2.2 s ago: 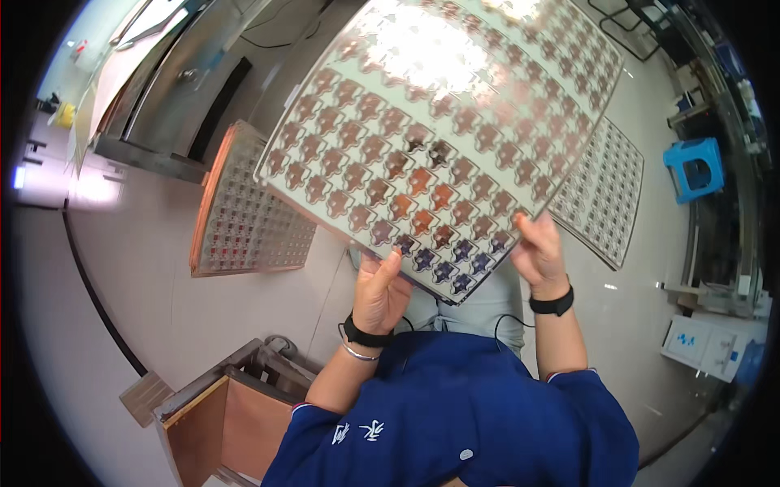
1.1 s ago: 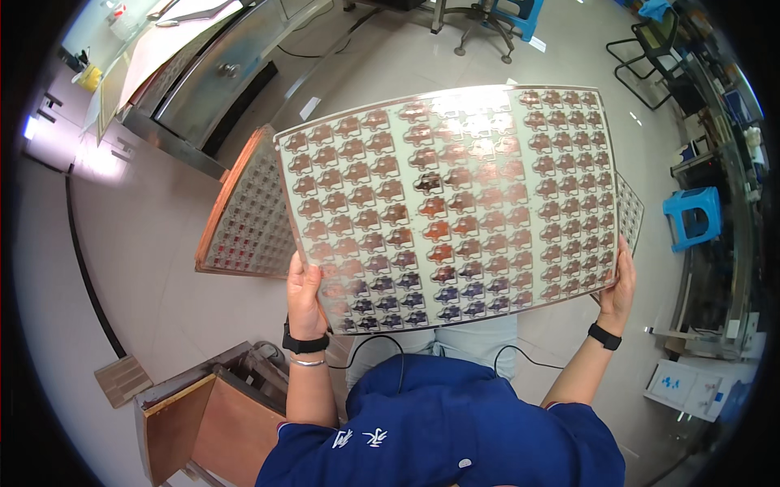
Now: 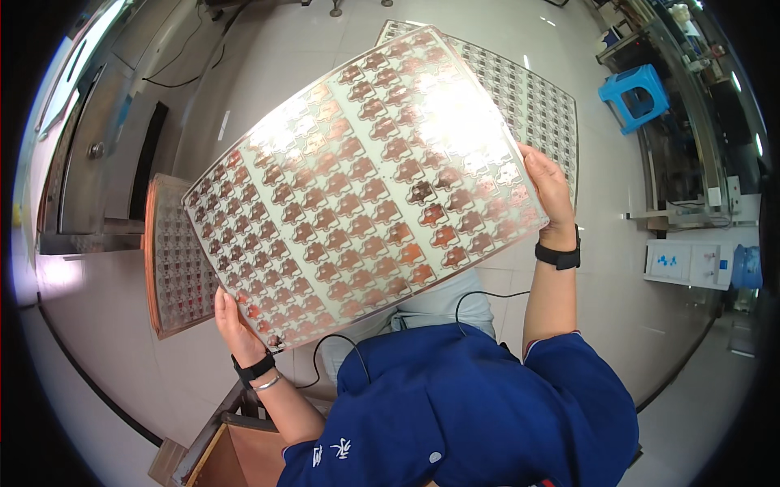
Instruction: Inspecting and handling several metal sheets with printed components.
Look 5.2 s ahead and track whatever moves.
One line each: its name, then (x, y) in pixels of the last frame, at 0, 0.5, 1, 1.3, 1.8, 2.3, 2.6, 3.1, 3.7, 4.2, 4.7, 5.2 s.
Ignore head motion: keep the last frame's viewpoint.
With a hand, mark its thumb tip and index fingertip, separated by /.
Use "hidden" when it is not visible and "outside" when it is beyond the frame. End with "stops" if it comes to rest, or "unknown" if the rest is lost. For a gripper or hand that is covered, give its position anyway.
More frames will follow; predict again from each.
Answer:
copper-patterned circuit sheet: (360, 195) (352, 182) (367, 259) (373, 214) (391, 211) (396, 226) (347, 218) (296, 234) (216, 236) stops
copper-patterned circuit sheet: (524, 107) (524, 107) (524, 107) (524, 107) (524, 107) (524, 107) (524, 107) (524, 107) (488, 92) (459, 139) (427, 141) (427, 150)
left hand: (226, 294)/(229, 276) (215, 295)/(223, 280) (214, 300)/(201, 287) (206, 284)/(216, 253) (212, 269)/(233, 229) (240, 285)/(249, 251) (278, 293)/(286, 274) (280, 295)/(284, 284) (262, 262)/(264, 243) (417, 249)/(426, 238) (377, 232)/(378, 209) (344, 248)/(342, 217)
right hand: (529, 155)/(507, 144) (532, 163)/(512, 154) (558, 141)/(549, 126) (548, 143)/(511, 122) (534, 151)/(533, 144) (535, 158)/(515, 141) (448, 164)/(433, 141) (393, 207)/(373, 181) (553, 153)/(559, 137) (484, 226)/(483, 204) (549, 182)/(543, 169) (552, 161)/(534, 153)

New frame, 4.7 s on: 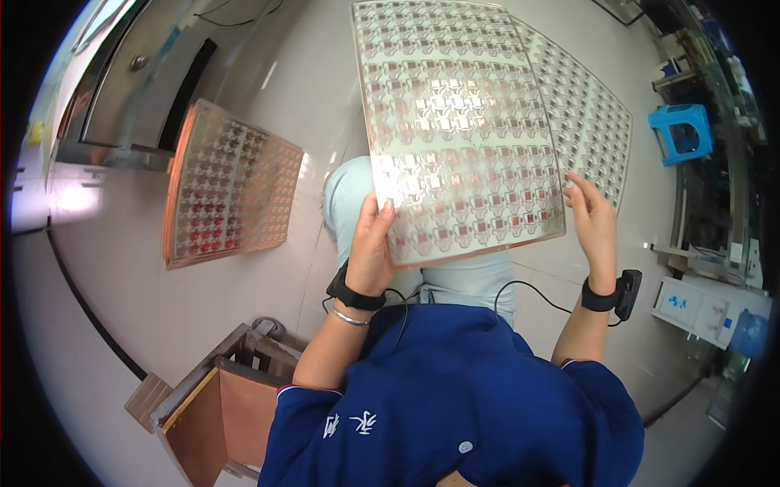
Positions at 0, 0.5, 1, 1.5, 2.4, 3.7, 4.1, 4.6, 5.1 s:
copper-patterned circuit sheet: (457, 122) (455, 130) (439, 129) (407, 78) (448, 156) (453, 171) (436, 166) (449, 207) (425, 205)
left hand: (392, 205)/(398, 182) (356, 213)/(360, 183) (317, 217)/(323, 190) (350, 237)/(377, 201) (278, 229)/(289, 209) (258, 239)/(277, 222) (245, 239)/(265, 222) (250, 231)/(232, 208) (242, 230)/(251, 191)
right hand: (574, 189)/(570, 175) (580, 169)/(564, 158) (559, 165)/(538, 150) (515, 174)/(506, 139) (616, 183)/(608, 169) (617, 159)/(591, 141) (602, 167)/(586, 149) (631, 165)/(606, 147) (594, 167)/(579, 165)

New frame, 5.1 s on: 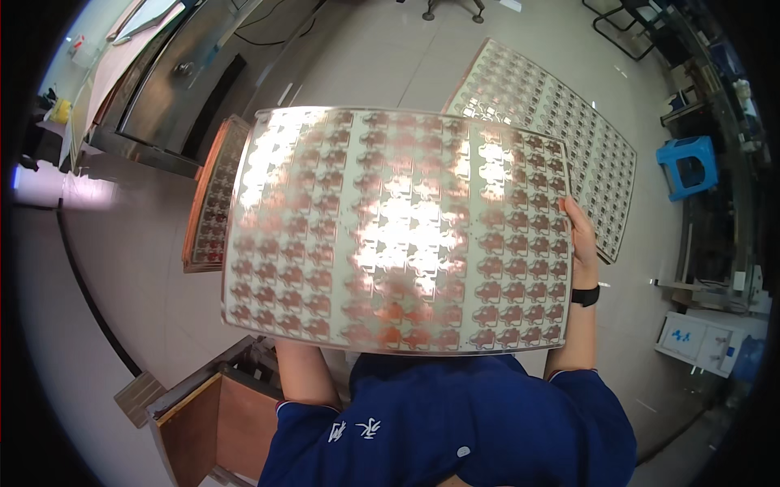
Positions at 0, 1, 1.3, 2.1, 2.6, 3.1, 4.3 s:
copper-patterned circuit sheet: (406, 229) (411, 152) (421, 154) (433, 153) (427, 110) (408, 145) (416, 170)
left hand: (252, 235)/(262, 205) (332, 238)/(333, 204) (323, 239)/(321, 211) (307, 238)/(322, 206) (341, 239)/(341, 210) (276, 238)/(286, 233) (256, 245)/(268, 232)
right hand: (570, 197)/(555, 196) (557, 186)/(541, 170) (546, 187)/(529, 170) (555, 181)/(537, 168) (572, 187)/(561, 166) (609, 194)/(597, 176) (573, 186)/(553, 181)

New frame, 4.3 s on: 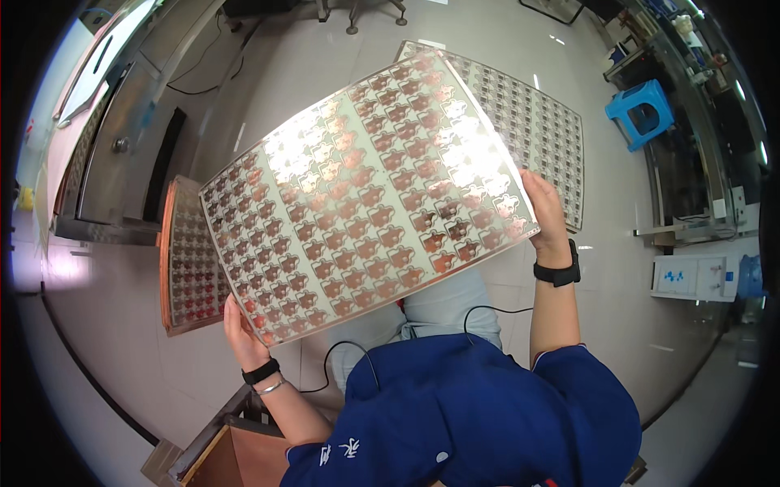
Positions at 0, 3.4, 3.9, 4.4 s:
copper-patterned circuit sheet: (360, 201) (230, 222) stops
copper-patterned circuit sheet: (526, 122) (526, 122) (489, 131) (483, 122)
left hand: (231, 303)/(239, 287) outside/(112, 407) (359, 148)/(359, 143) (350, 182)/(353, 162)
right hand: (524, 175)/(504, 174) (596, 198)/(599, 184) (567, 208)/(573, 191) (574, 203)/(578, 187)

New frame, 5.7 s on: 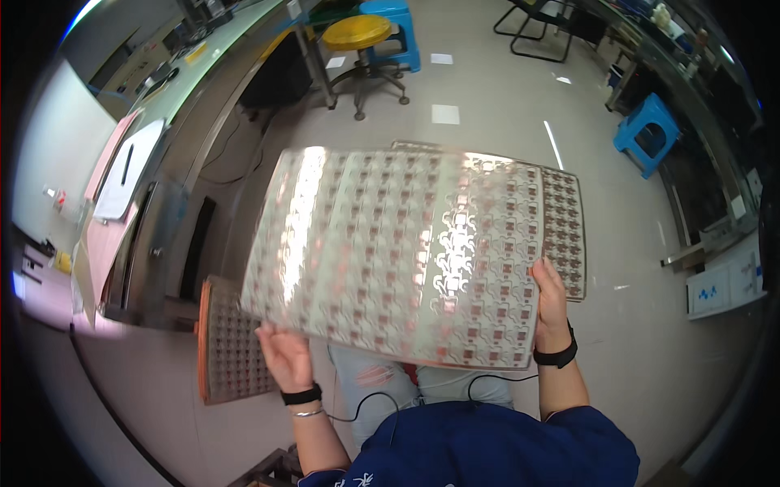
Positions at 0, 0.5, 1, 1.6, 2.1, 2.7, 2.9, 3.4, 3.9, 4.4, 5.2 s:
copper-patterned circuit sheet: (396, 256) (369, 250) (393, 249) (404, 235) (404, 235) (410, 234) (411, 234) (416, 236) (422, 233) (427, 206) (385, 277)
left hand: (264, 332)/(271, 308) (306, 339)/(302, 307) (313, 413)/(328, 420) (374, 463)/(379, 467) (371, 458)/(376, 461) (368, 457)/(373, 461) (369, 458)/(373, 461) (369, 460)/(374, 462) (370, 463)/(373, 465) (347, 353)/(347, 327) (278, 364)/(277, 351)
right hand: (535, 264)/(519, 247) (559, 247)/(516, 235) (491, 260)/(471, 250) (501, 256)/(481, 241) (499, 259)/(480, 242) (502, 254)/(484, 241) (505, 254)/(488, 239) (507, 255)/(491, 241) (510, 254)/(495, 238) (500, 265)/(483, 245) (563, 244)/(547, 228)

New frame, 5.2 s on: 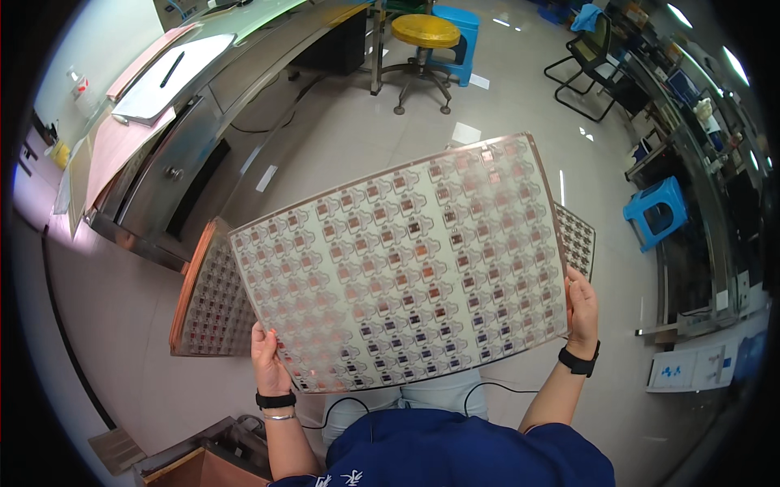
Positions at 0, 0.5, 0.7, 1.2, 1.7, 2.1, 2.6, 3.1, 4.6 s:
copper-patterned circuit sheet: (408, 270) (411, 334) (429, 333) (437, 309) (440, 303) (436, 302) (438, 309) (442, 340) (291, 318)
copper-patterned circuit sheet: (576, 241) (576, 241) (576, 241) (576, 241) (576, 241) (576, 241) (576, 241) (576, 241) (508, 276)
left hand: (267, 331)/(268, 318) (243, 341)/(243, 324) (267, 324)/(263, 308) (282, 336)/(291, 312) (291, 339)/(286, 320) (292, 339)/(286, 320) (295, 349)/(289, 325) (338, 388)/(353, 374) (472, 367)/(477, 358)
right hand: (576, 282)/(563, 265) (584, 254)/(571, 246) unknown

